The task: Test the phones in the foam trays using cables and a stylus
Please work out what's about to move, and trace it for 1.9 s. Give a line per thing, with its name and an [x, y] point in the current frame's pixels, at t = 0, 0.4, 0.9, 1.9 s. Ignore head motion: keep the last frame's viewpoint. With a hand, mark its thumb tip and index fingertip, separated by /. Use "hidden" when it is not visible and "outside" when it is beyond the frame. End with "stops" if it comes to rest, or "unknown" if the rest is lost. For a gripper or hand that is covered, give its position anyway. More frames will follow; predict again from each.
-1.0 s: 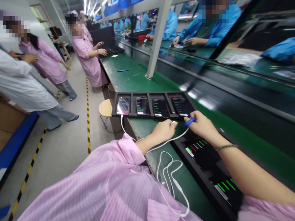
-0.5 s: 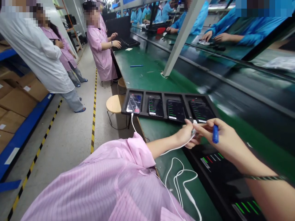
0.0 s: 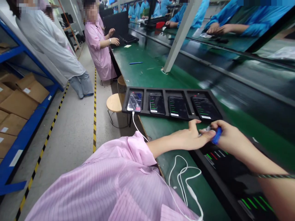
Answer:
blue stylus: [217, 135] outside hidden hidden
left hand: [216, 130]/[198, 122] [182, 149]/[183, 131] [178, 142]/[182, 133] [181, 183]/[178, 174]
right hand: [189, 121]/[211, 128] [264, 134]/outside unknown

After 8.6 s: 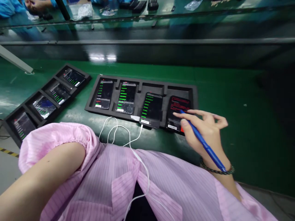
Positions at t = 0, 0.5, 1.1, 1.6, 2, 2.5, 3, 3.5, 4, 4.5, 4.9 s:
blue stylus: [202, 140] [217, 142] [211, 143] [158, 129] [162, 109] [170, 117] [189, 101] [171, 101] [190, 99] [196, 100] [214, 104]
white earphone cable: hidden [132, 146] [132, 147] [134, 147] [135, 146] [141, 149] [142, 148] [147, 149] [146, 148] [151, 152] [157, 145]
black smartphone: [152, 109] [152, 109] [152, 109] [152, 109] [149, 106] [148, 104] [149, 98] stops
right hand: [181, 120]/[173, 116] [198, 120]/[186, 117] [195, 123]/[182, 120] [150, 122]/[154, 116] [146, 108]/[160, 101] [147, 113]/[159, 106] [169, 91]/[173, 93] [157, 94]/[157, 94] [178, 88]/[174, 92] [181, 88]/[177, 94] [213, 86]/[199, 90]

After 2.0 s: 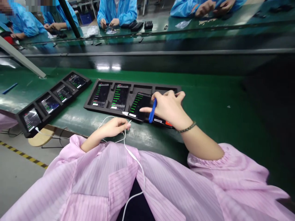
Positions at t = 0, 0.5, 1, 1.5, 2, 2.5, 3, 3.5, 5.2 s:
blue stylus: [153, 109] [159, 117] [177, 103] [161, 103] [179, 102] [183, 102] [198, 105] [209, 111] [222, 117]
white earphone cable: [125, 141] [129, 143] [132, 144] [137, 145] [136, 144] [140, 149] [139, 136] [135, 139] hidden
black smartphone: [140, 106] [138, 103] [139, 99] stops
black smartphone: [163, 117] [163, 117] [165, 110] [165, 112] [165, 110] stops
left hand: [131, 124]/[127, 131] [141, 133]/[134, 139] [154, 131]/[152, 136] [159, 132]/[157, 137] [154, 130]/[153, 134] [156, 130]/[155, 128] [143, 162]/[160, 169] [138, 160]/[136, 167] unknown
right hand: [139, 108]/[151, 103] [139, 112]/[150, 107] [158, 94]/[163, 96] [148, 96]/[149, 97] [167, 91]/[165, 95] [169, 90]/[168, 97] [193, 88]/[186, 93] [207, 94]/[201, 98] [219, 96]/[208, 103]

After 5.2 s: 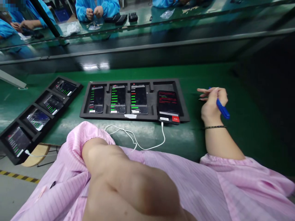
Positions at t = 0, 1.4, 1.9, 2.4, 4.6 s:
blue stylus: [220, 106] [221, 106] [220, 106] [222, 127] [210, 132]
right hand: [215, 86]/[205, 93] [216, 86]/[206, 93] [214, 85]/[205, 94] [190, 110]/[196, 108] [187, 114]/[180, 115]

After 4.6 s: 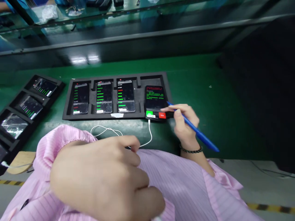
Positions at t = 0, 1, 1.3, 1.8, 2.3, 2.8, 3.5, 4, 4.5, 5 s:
blue stylus: [194, 127] [176, 127] [182, 127] [177, 129] [176, 133] [192, 123] [179, 118] [185, 118] [183, 118] [180, 116]
white earphone cable: hidden [118, 133] [117, 133] [117, 133] [117, 133] [145, 165] [130, 151] [131, 152] [120, 155] [120, 155]
right hand: [172, 110]/[166, 111] [162, 114]/[152, 111] [169, 114]/[157, 110] [164, 115]/[154, 112] [162, 119]/[151, 116] [174, 109]/[161, 107] [166, 107]/[156, 105] [172, 106]/[159, 103] [170, 109]/[157, 105] [166, 105]/[156, 103]

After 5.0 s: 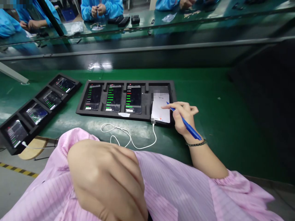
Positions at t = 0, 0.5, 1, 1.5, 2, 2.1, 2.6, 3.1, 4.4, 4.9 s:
blue stylus: [185, 122] [180, 127] [183, 128] [197, 137] [181, 129] [180, 129] [179, 136] [178, 129] [147, 112] [143, 117]
white earphone cable: [125, 138] [125, 138] [128, 151] [130, 151] [129, 151] [129, 151] [129, 151] [129, 151] [122, 138] [122, 138]
left hand: outside [152, 141]/[151, 143] [157, 128]/[147, 130] [157, 125]/[147, 128] [153, 124]/[148, 127] [153, 124]/[147, 127] [153, 124]/[148, 129] [153, 124]/[148, 130] [117, 100]/[114, 96] [117, 110]/[115, 102]
right hand: [173, 110]/[163, 109] [165, 117]/[157, 111] [167, 117]/[156, 115] [184, 121]/[168, 120] [161, 121]/[165, 115] [161, 120]/[166, 114] [161, 121]/[164, 118] [161, 120]/[163, 112] [134, 109]/[137, 103] [130, 112]/[132, 105]

